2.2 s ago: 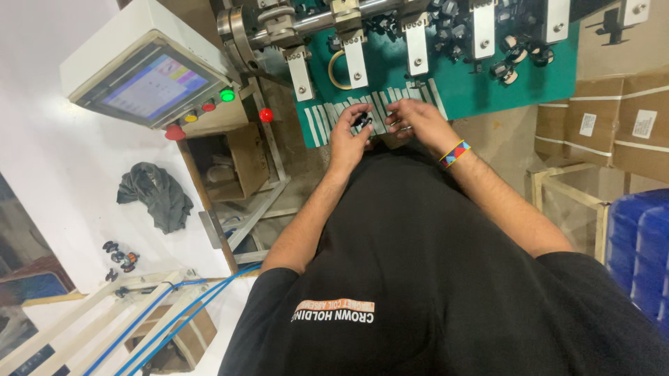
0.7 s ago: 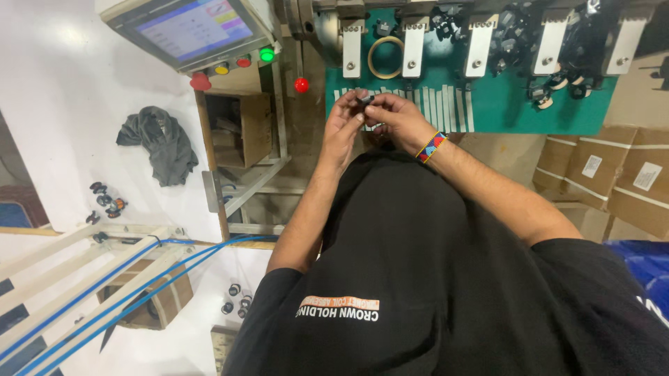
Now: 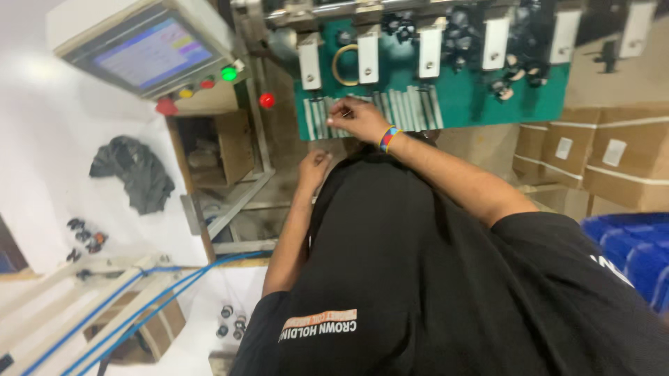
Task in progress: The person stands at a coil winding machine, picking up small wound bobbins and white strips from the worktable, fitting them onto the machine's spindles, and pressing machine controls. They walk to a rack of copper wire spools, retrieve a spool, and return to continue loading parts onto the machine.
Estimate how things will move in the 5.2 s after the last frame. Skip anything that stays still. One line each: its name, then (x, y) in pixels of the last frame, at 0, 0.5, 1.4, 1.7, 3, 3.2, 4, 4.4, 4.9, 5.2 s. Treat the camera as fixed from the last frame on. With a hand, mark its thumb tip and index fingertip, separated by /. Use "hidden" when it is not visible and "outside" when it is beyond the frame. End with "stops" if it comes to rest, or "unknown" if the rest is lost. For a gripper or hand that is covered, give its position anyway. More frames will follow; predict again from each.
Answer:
bunch of taped wound bobbins: (507, 79) (523, 79) (494, 79) (485, 80) (479, 80) (477, 80) (488, 76) (378, 160) (273, 290) (256, 313)
left hand: (336, 145)/(330, 142) (319, 171)/(319, 176) (384, 190)/(379, 189) (390, 199)/(385, 201) (388, 201)/(383, 203) (387, 198)/(381, 201) (376, 216)/(373, 215) (361, 249)/(359, 249) (361, 291)/(362, 292) (361, 283)/(361, 283)
right hand: (327, 121)/(330, 111) (496, 64)/(539, 46) (472, 81)/(489, 57) (463, 88)/(482, 66) (462, 96)/(463, 71) (458, 99)/(464, 71) (458, 75)/(463, 62) (363, 173)/(360, 160) (282, 300)/(258, 300) (338, 237)/(323, 231)

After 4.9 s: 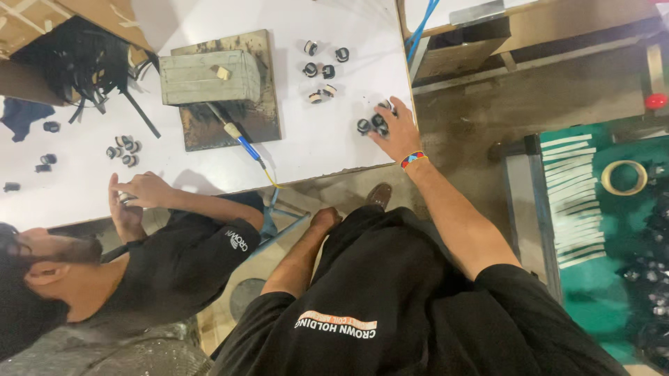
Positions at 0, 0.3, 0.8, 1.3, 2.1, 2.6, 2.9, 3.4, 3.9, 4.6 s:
bunch of taped wound bobbins: (376, 122) (346, 103) (346, 103) hidden hidden hidden hidden hidden hidden hidden
left hand: (346, 216)/(340, 217) (354, 215)/(347, 215) (431, 226)/(420, 213) (511, 349)/(512, 336) outside outside outside outside outside outside
right hand: (370, 133)/(376, 107) (427, 188)/(432, 172) (438, 364)/(433, 363) outside outside outside outside outside outside outside

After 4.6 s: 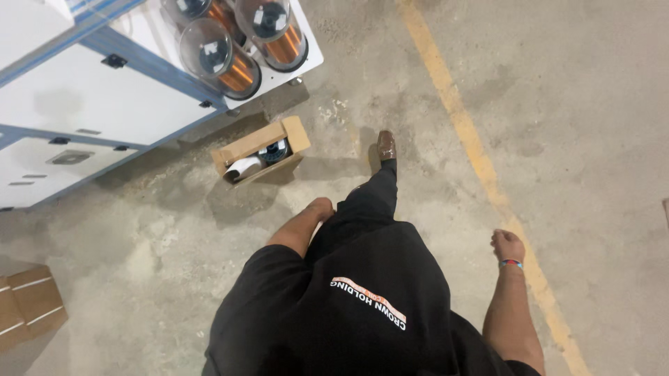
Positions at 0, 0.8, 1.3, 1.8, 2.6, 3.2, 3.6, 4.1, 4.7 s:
left hand: (341, 215)/(333, 216) (390, 50)/(383, 56) outside outside outside outside outside outside outside
right hand: (491, 216)/(489, 219) (489, 73)/(485, 83) outside outside outside outside outside outside outside

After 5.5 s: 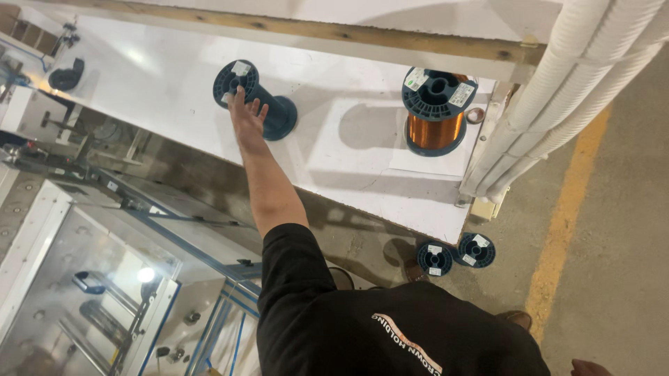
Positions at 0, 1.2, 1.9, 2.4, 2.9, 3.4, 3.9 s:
large empty blue spool: (255, 100) (310, 197) (510, 329) (492, 257) (477, 247) stops
left hand: (235, 73)/(224, 82) (290, 218)/(295, 215) (513, 342)/(501, 336) outside outside outside outside
right hand: (543, 328)/(549, 336) (519, 279)/(521, 271) (534, 317)/(537, 318) (504, 253)/(502, 256) (486, 272)/(489, 281) outside outside

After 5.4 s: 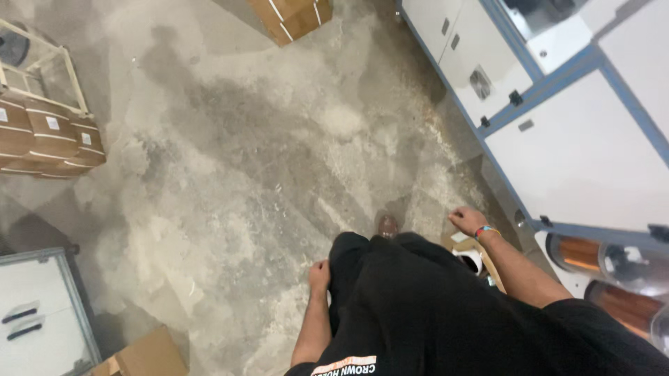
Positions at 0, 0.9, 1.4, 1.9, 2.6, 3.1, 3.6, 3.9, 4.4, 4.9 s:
left hand: (332, 252)/(329, 254) outside outside outside outside outside outside outside outside outside
right hand: (441, 212)/(444, 213) (405, 8)/(411, 17) outside outside outside outside unknown

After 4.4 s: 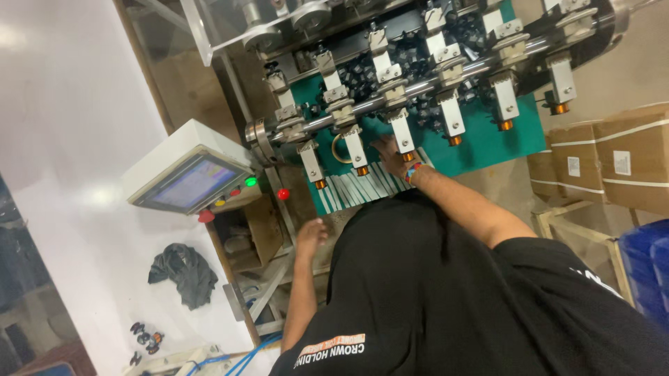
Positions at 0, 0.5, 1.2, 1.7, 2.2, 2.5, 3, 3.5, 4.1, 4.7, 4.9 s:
roll of masking tape: (346, 148) (346, 148) (391, 181) (412, 174) (454, 187) (466, 192) (478, 201) (472, 191) (470, 199) (457, 190) (466, 199)
strip of white tape: hidden hidden hidden hidden hidden hidden (476, 174) (470, 165) (467, 159) stops
left hand: (318, 211)/(323, 213) (324, 233)/(323, 236) (384, 188)/(381, 174) (410, 178)/(403, 169) (451, 194)/(444, 182) (470, 196)/(459, 190) (475, 155)/(469, 152) (468, 145)/(463, 131) (473, 190)/(462, 181) (466, 155)/(458, 136) (473, 193)/(455, 181)
right hand: (380, 155)/(370, 140) (355, 150)/(353, 143) (389, 195)/(395, 188) (414, 190)/(419, 182) (453, 198)/(455, 190) (465, 203)/(467, 196) (475, 190)/(469, 203) (466, 181)/(462, 193) (462, 198)/(458, 198) (448, 185)/(451, 195) (454, 201)/(454, 198)

